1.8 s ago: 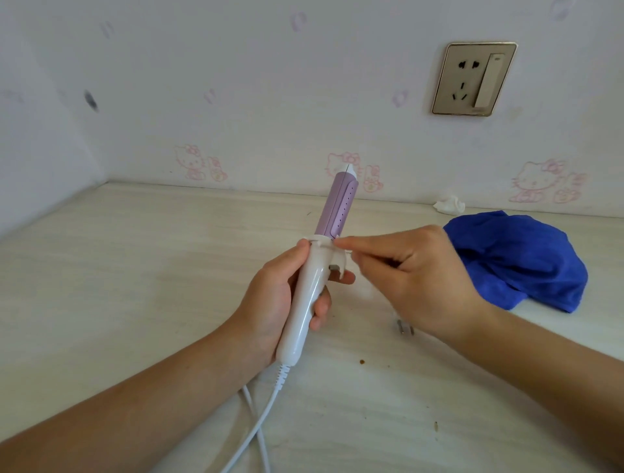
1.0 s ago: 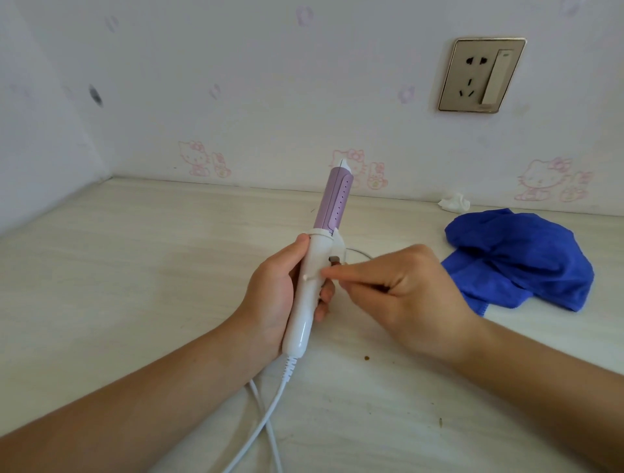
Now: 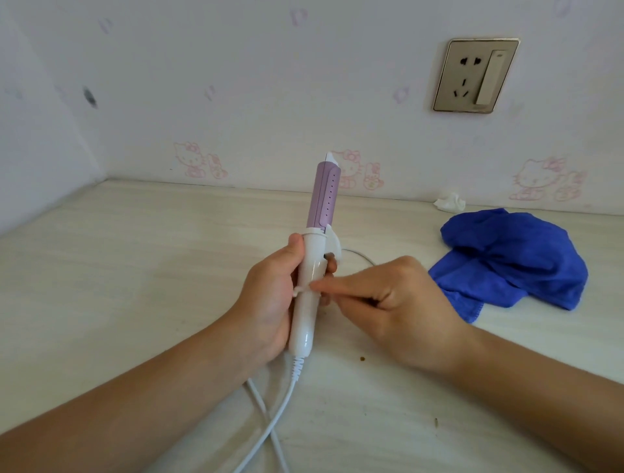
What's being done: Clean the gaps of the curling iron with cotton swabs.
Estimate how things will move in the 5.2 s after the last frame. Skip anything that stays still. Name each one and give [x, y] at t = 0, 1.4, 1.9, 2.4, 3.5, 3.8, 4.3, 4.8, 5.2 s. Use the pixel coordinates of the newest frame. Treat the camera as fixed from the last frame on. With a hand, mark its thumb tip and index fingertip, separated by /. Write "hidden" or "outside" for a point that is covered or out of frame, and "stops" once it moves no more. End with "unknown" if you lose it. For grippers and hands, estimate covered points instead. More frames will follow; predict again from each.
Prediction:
cotton swab: [305, 289] [331, 252] [336, 241] [311, 271] [307, 282] [334, 259] [333, 259] [320, 272] [306, 292]
left hand: [302, 233]/[336, 256] [311, 241]/[337, 257] [313, 241]/[340, 256] [304, 233]/[336, 264] [304, 229]/[343, 253] [308, 230]/[343, 253] [305, 231]/[346, 252] stops
right hand: [338, 288]/[309, 283] [364, 248]/[339, 245] [369, 240]/[347, 233] [352, 270]/[325, 263] [342, 281]/[316, 278] [354, 262]/[333, 254] [352, 264]/[336, 260] [348, 276]/[332, 272] [342, 286]/[320, 287]

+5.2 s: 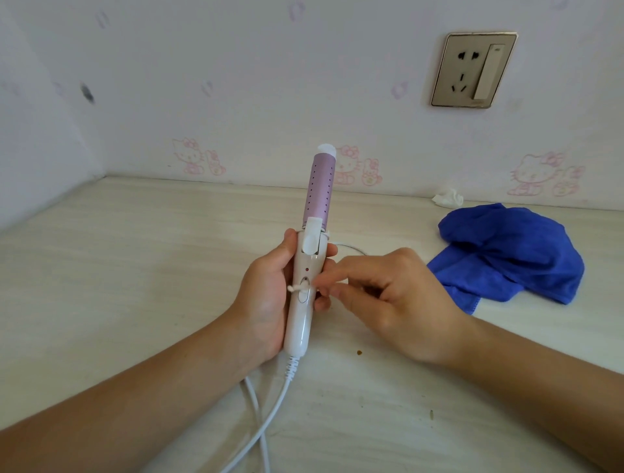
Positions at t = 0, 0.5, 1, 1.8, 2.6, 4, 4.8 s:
white and purple curling iron: [311, 251] [305, 251] [305, 250] [324, 261] [328, 263] [332, 278] [329, 277]
cotton swab: [303, 287] [302, 288] [293, 322] [342, 225] [341, 233] [375, 191] [375, 187]
left hand: [299, 227]/[343, 253] [292, 228]/[337, 248] [292, 226]/[336, 252] [330, 239]/[352, 270] [343, 253]/[340, 280] [357, 286]/[356, 269] [355, 286]/[354, 264]
right hand: [339, 281]/[317, 282] [341, 289]/[318, 290] [327, 307]/[306, 313] [371, 229]/[356, 228] [369, 239]/[352, 235] [404, 197]/[378, 189] [404, 194]/[378, 180]

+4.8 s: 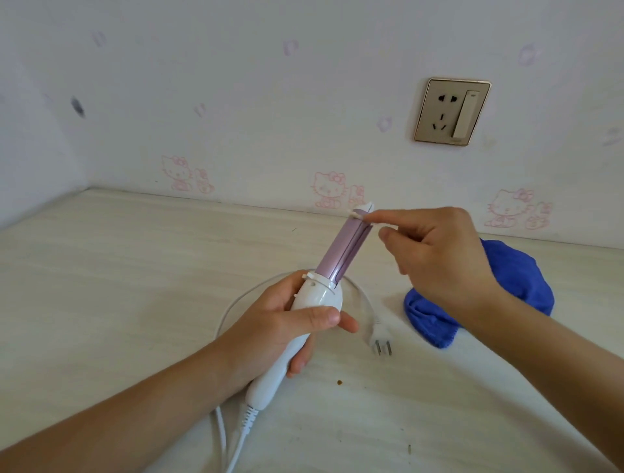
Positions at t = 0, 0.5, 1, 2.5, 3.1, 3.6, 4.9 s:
cotton swab: [360, 216] [315, 267] [321, 253] [317, 263] [348, 218] [340, 236] [330, 242]
left hand: [337, 315]/[337, 292] [300, 270]/[336, 297] [302, 266]/[333, 303] [315, 268]/[330, 287] [323, 282]/[323, 292] [316, 277]/[322, 299] [310, 276]/[329, 294]
right hand: [387, 225]/[362, 211] [352, 276]/[319, 261] [357, 258]/[329, 249] [354, 270]/[320, 264] [378, 229]/[354, 213] [372, 246]/[345, 234] [364, 253]/[335, 241]

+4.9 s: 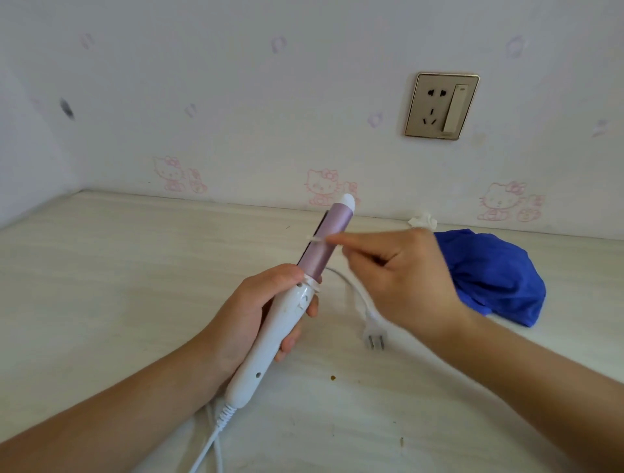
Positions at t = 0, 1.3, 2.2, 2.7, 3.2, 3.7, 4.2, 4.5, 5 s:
white and purple curling iron: [294, 300] [295, 299] [301, 291] [303, 291] [305, 281] [307, 287] [309, 284] [310, 288] [312, 289]
cotton swab: [321, 239] [334, 222] [316, 250] [352, 203] [368, 198] [342, 246] [337, 258] [355, 233] [373, 210]
left hand: [300, 273]/[322, 291] [286, 268]/[316, 274] [303, 259]/[325, 280] [302, 268]/[325, 306] [309, 282]/[323, 297] [313, 284]/[319, 301] [317, 283]/[318, 299] [319, 284]/[320, 302] [318, 286]/[322, 304]
right hand: [355, 249]/[326, 238] [365, 231]/[340, 218] [353, 255]/[324, 245] [379, 215]/[361, 200] [392, 210]/[379, 206] [357, 253]/[349, 254] [346, 260]/[342, 265] [365, 238]/[357, 239] [385, 215]/[377, 218]

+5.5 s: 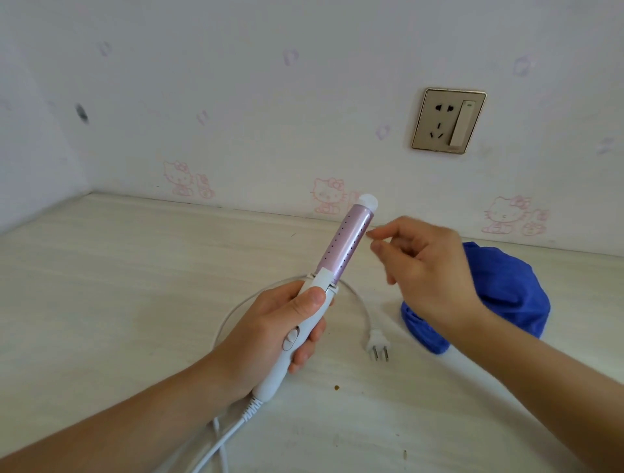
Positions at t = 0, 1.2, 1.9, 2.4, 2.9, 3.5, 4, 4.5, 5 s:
white and purple curling iron: [315, 297] [311, 296] [313, 297] [316, 298] [315, 298] [305, 294] [291, 286] [280, 281] [280, 278]
cotton swab: [367, 234] [369, 225] [349, 253] [365, 238] [361, 242] [340, 262] [334, 260] [348, 242] [351, 239]
left hand: [320, 295]/[328, 309] [311, 289]/[331, 309] [314, 291]/[330, 310] [317, 294]/[333, 311] [315, 292]/[333, 310] [306, 286]/[328, 305] [285, 268]/[317, 293] [269, 252]/[302, 282] [272, 250]/[299, 289]
right hand: [376, 244]/[368, 244] [386, 234]/[378, 236] [361, 260]/[356, 264] [374, 241]/[368, 244] [369, 252]/[361, 254] [354, 273]/[349, 274] [355, 268]/[351, 271] [368, 253]/[363, 255] [371, 249]/[365, 251]

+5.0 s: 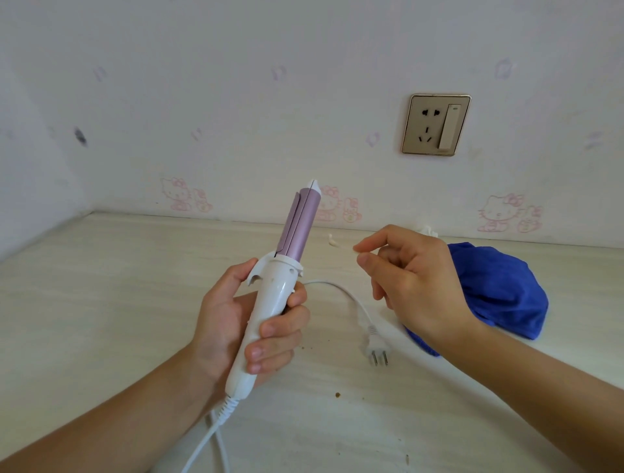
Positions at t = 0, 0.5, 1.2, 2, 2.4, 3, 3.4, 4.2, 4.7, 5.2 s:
white and purple curling iron: [276, 289] [295, 298] [307, 306] [300, 306] [301, 307] [307, 310] [309, 312] stops
cotton swab: [344, 247] [353, 233] [351, 243] [330, 271] [330, 266] [346, 252] [354, 247] [345, 273] [349, 260] [358, 249]
left hand: [267, 262]/[295, 299] [282, 268]/[321, 306] [293, 277]/[329, 322] [288, 278]/[325, 323] [290, 278]/[326, 324] [292, 281]/[331, 326] [294, 282]/[332, 329] [314, 301]/[320, 320] [306, 295]/[325, 324] [297, 290]/[334, 330]
right hand: [365, 255]/[359, 258] [375, 242]/[369, 245] [370, 245]/[363, 247] [346, 277]/[342, 282] [344, 270]/[333, 265] [356, 256]/[346, 254] [363, 252]/[353, 251] [350, 275]/[351, 282] [354, 264]/[354, 272] [362, 255]/[362, 260]

